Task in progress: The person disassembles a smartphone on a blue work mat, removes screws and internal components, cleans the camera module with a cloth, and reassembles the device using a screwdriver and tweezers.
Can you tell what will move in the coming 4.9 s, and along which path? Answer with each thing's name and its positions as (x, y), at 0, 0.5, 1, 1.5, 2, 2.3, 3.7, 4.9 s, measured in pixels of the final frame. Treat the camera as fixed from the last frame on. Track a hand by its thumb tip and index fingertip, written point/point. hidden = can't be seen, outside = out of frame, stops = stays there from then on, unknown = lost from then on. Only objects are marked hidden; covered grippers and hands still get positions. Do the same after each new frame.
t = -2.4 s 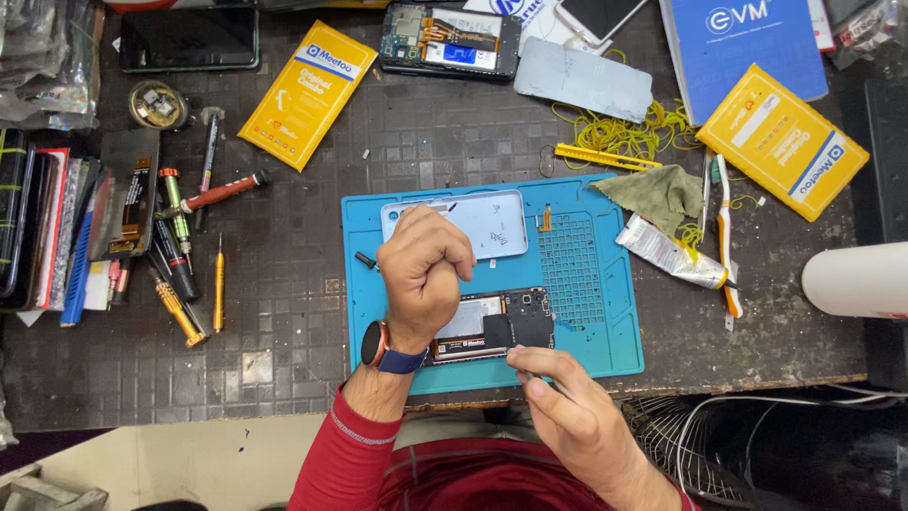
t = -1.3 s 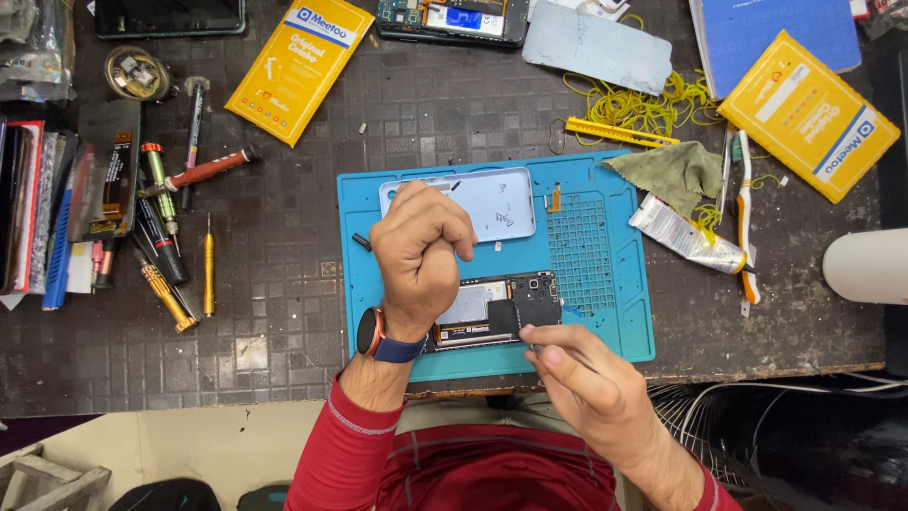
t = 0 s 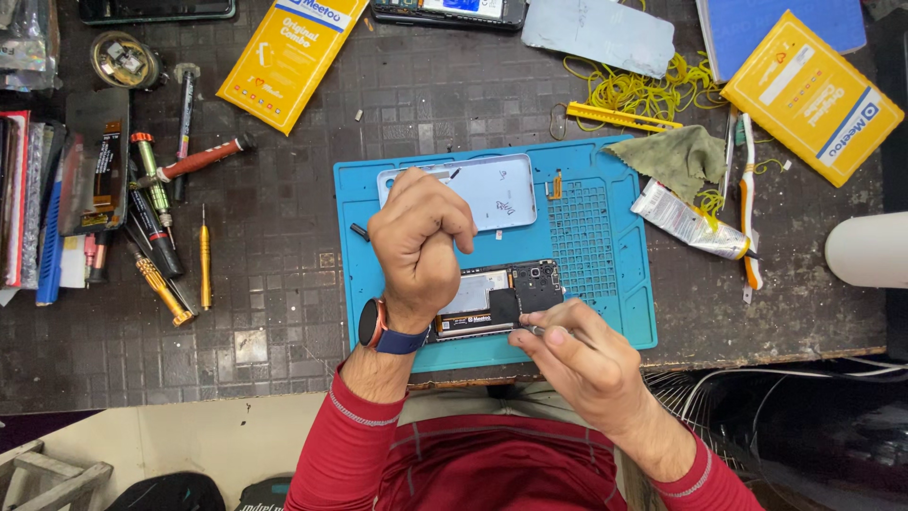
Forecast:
grey precision screwdriver: (565, 334) (567, 342) (550, 340) (538, 336) (567, 325) (566, 326) (656, 275) (644, 281)
left hand: (443, 229)/(459, 245) (441, 227)/(454, 243) (437, 223)/(451, 242) (436, 215)/(450, 233) (489, 220)/(488, 210) (494, 221)/(490, 214) (538, 236)/(542, 261) (535, 231)/(547, 257)
right hand: (516, 336)/(548, 324) (536, 343)/(546, 332) (546, 348)/(548, 337) (525, 341)/(545, 328) (539, 330)/(590, 313) (542, 329)/(596, 314) (589, 263)/(756, 279) (580, 266)/(737, 286)

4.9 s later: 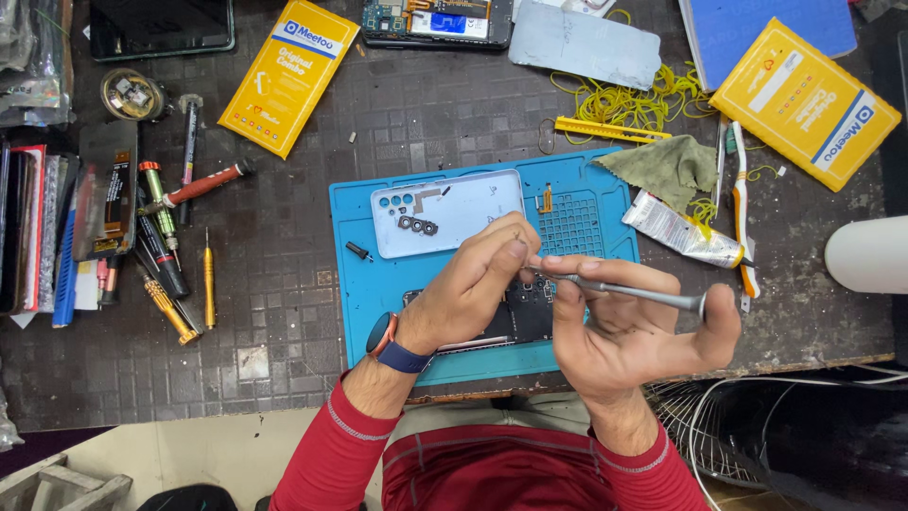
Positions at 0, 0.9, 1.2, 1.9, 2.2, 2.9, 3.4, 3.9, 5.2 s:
grey precision screwdriver: (624, 290) (541, 267) (536, 269) (521, 289) (521, 296) (521, 295) (513, 289) stops
left hand: (519, 243)/(533, 267) (410, 210)/(494, 222) (413, 211)/(495, 225) (389, 215)/(475, 220) (385, 216)/(469, 219) (389, 211)/(464, 214) (387, 207)/(461, 210) (478, 205)/(472, 204) (468, 222)/(475, 211)
right hand: (565, 276)/(709, 293) (526, 281)/(568, 249) (524, 284)/(561, 251) (517, 314)/(527, 290) (515, 312)/(521, 292) (522, 308)/(524, 292) (516, 302)/(524, 278) (514, 300)/(522, 275) (517, 295)/(530, 270)

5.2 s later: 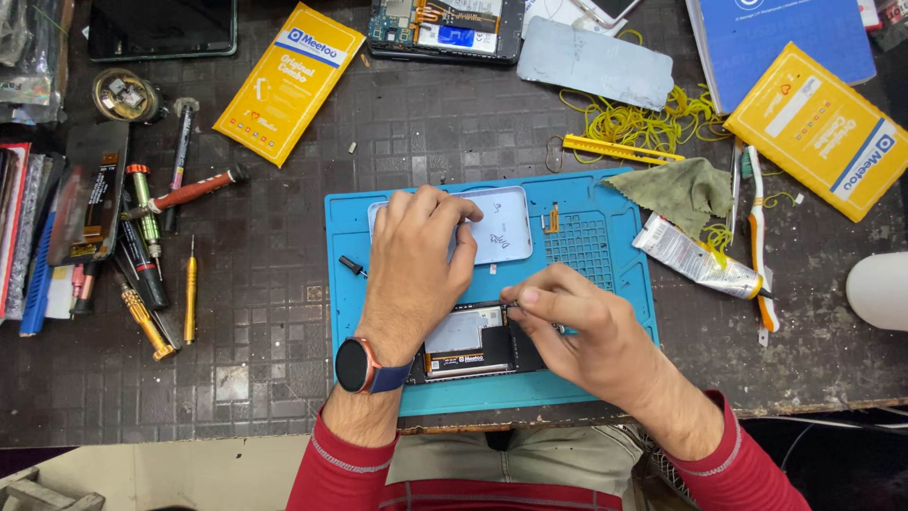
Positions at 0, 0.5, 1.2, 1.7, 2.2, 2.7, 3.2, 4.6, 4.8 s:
grey precision screwdriver: (514, 302) (576, 264) (583, 249) (582, 249) (642, 199) (672, 243) (656, 248) (544, 285) (540, 288)
left hand: (463, 231)/(471, 219) (494, 247)/(480, 230) (489, 238)/(484, 225) (493, 237)/(484, 228) (506, 226)/(496, 231) (535, 255)/(542, 280) (539, 259)/(538, 285) (439, 214)/(502, 250) (438, 216)/(501, 246)
right hand: (514, 312)/(528, 283) (550, 277)/(612, 242) (561, 262)/(625, 209) (563, 261)/(625, 209) (602, 226)/(709, 151) (612, 250)/(779, 204) (595, 256)/(735, 211) (532, 318)/(555, 248) (533, 320)/(554, 251)

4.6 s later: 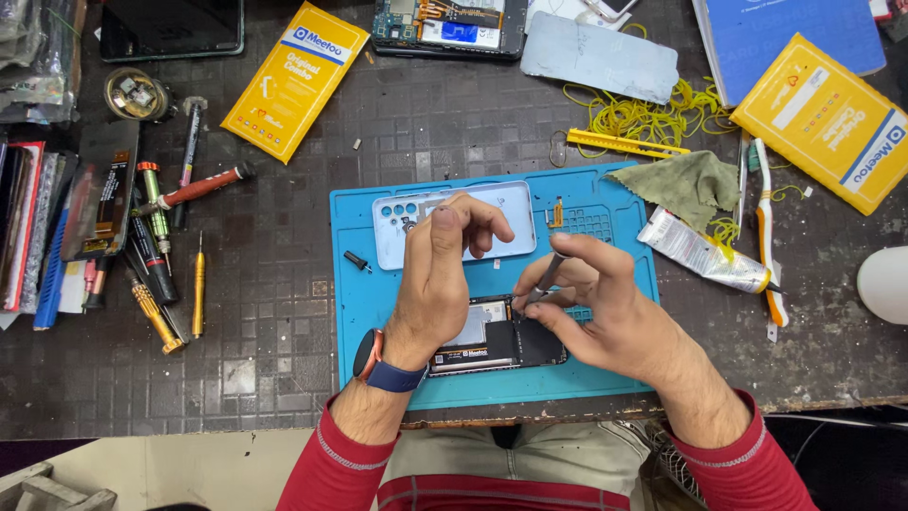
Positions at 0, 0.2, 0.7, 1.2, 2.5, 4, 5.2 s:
grey precision screwdriver: (546, 278) (543, 282) (538, 302) (529, 324) (529, 327) (547, 323) (520, 328)
right hand: (535, 312)/(557, 240) (536, 314)/(556, 243) (529, 328)/(550, 276) (537, 343)/(535, 307) (517, 346)/(523, 313) (519, 343)/(522, 314) (528, 344)/(519, 318)

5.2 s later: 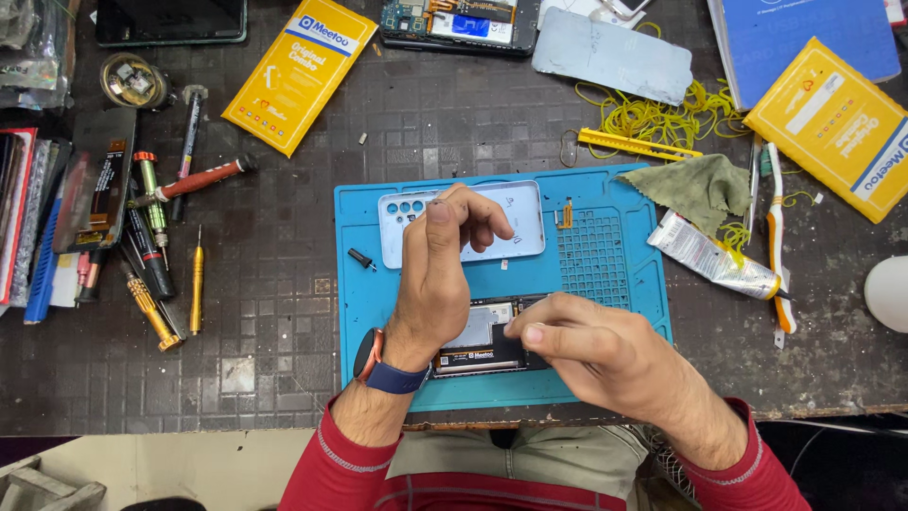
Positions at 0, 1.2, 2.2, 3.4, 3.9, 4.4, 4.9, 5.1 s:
grey precision screwdriver: (528, 332) (529, 326) (627, 238) (648, 231) (652, 226) (657, 227) stops
left hand: (434, 202)/(501, 239) (432, 199)/(499, 235) (517, 238)/(511, 226) (509, 236)/(498, 228) (510, 233)/(487, 224) (504, 231)/(487, 214) (509, 240)/(507, 229) (510, 237)/(509, 226)
right hand: (534, 348)/(528, 324) (541, 343)/(515, 326) (602, 252)/(685, 205) (625, 238)/(727, 187) (628, 236)/(733, 187) (633, 238)/(737, 189) stops

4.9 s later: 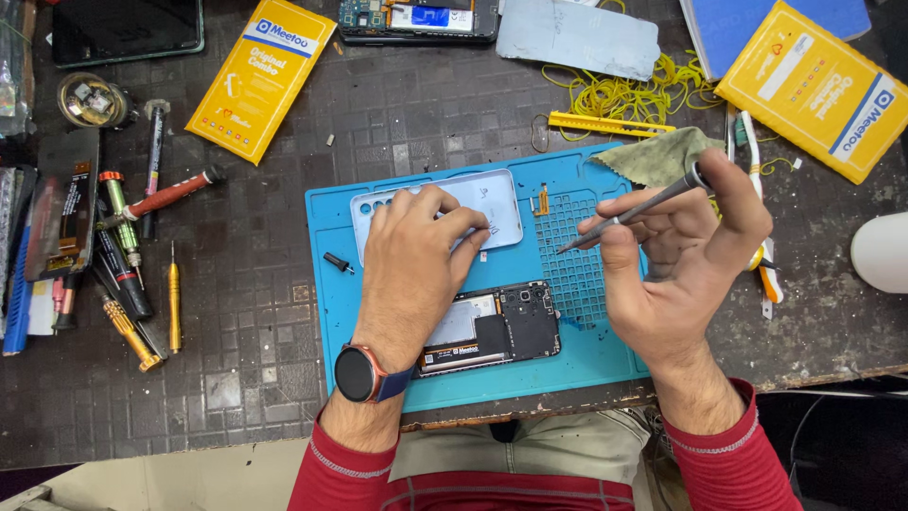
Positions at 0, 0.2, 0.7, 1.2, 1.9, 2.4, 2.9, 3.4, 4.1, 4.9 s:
grey precision screwdriver: (629, 214) (627, 214) (626, 213) (624, 209) (620, 211) (618, 213) (611, 216) (613, 216) (599, 217) (603, 214)
left hand: (484, 236)/(482, 225) (485, 233)/(483, 222) (481, 221)/(476, 213) (483, 232)/(478, 222) (472, 225)/(453, 221) (437, 190)/(434, 191) (493, 247)/(499, 237) (491, 248)/(500, 237) (498, 237)/(495, 232) (498, 243)/(497, 232)
right hand: (608, 223)/(702, 170) (606, 223)/(701, 166) (607, 220)/(703, 158) (602, 222)/(696, 163) (603, 224)/(690, 163) (601, 223)/(682, 165) (600, 225)/(681, 167) (600, 225)/(680, 159) (583, 230)/(658, 171) (588, 225)/(665, 164)

